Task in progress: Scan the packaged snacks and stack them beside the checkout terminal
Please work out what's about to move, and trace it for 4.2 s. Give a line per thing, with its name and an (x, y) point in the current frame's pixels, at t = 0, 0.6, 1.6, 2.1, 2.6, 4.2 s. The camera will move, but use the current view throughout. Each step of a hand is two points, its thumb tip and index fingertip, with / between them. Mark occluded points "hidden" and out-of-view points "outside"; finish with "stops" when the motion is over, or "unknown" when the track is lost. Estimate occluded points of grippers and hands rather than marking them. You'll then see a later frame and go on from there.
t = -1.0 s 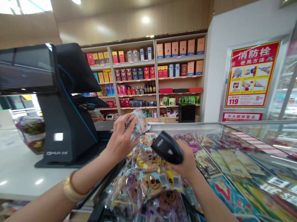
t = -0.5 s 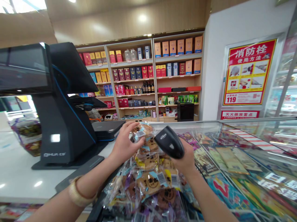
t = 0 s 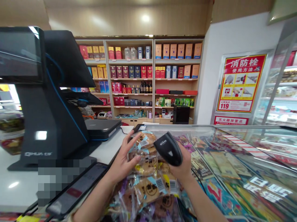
black handheld barcode scanner: (168, 149) (170, 152) (177, 149) (176, 151) (174, 152) (171, 153)
clear snack packet with blue trim: (145, 142) (145, 142) (145, 142) (146, 141) (135, 131) (105, 150)
left hand: (141, 153)/(140, 135) (130, 150)/(132, 136) (136, 136)/(138, 128) (142, 144)/(143, 136) (135, 141)/(129, 128) (116, 142)/(113, 143)
right hand: (166, 155)/(168, 149) (167, 158)/(168, 149) (174, 155)/(175, 146) (171, 156)/(174, 146) (170, 157)/(171, 150) (169, 158)/(170, 152)

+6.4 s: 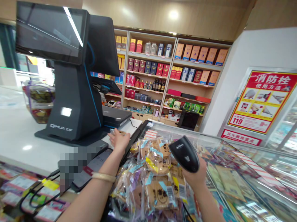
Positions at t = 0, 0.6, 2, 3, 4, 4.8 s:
clear snack packet with blue trim: (160, 149) (158, 147) (159, 143) (155, 130) hidden (119, 133)
clear snack packet with yellow trim: (158, 165) (158, 165) (158, 165) (158, 165) (158, 165) (160, 159)
left hand: (130, 134)/(119, 127) (155, 155)/(156, 134) (153, 144)/(153, 129) (149, 138)/(151, 133) unknown

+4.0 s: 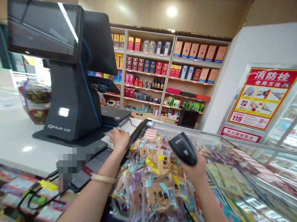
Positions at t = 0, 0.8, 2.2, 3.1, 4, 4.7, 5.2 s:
clear snack packet with yellow trim: (158, 162) (160, 158) (117, 130) (111, 129) stops
clear packet of brown snack: hidden hidden (151, 150) (148, 140) (150, 132) (115, 130) (106, 129)
right hand: (183, 157)/(183, 155) (180, 155)/(182, 151) (180, 157)/(180, 154) (179, 155)/(180, 153) (178, 157)/(177, 151) (179, 157)/(179, 152) (181, 157)/(180, 151)

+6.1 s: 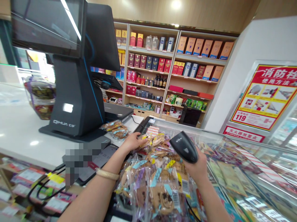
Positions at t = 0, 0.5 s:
clear snack packet with yellow trim: (145, 141) (144, 133)

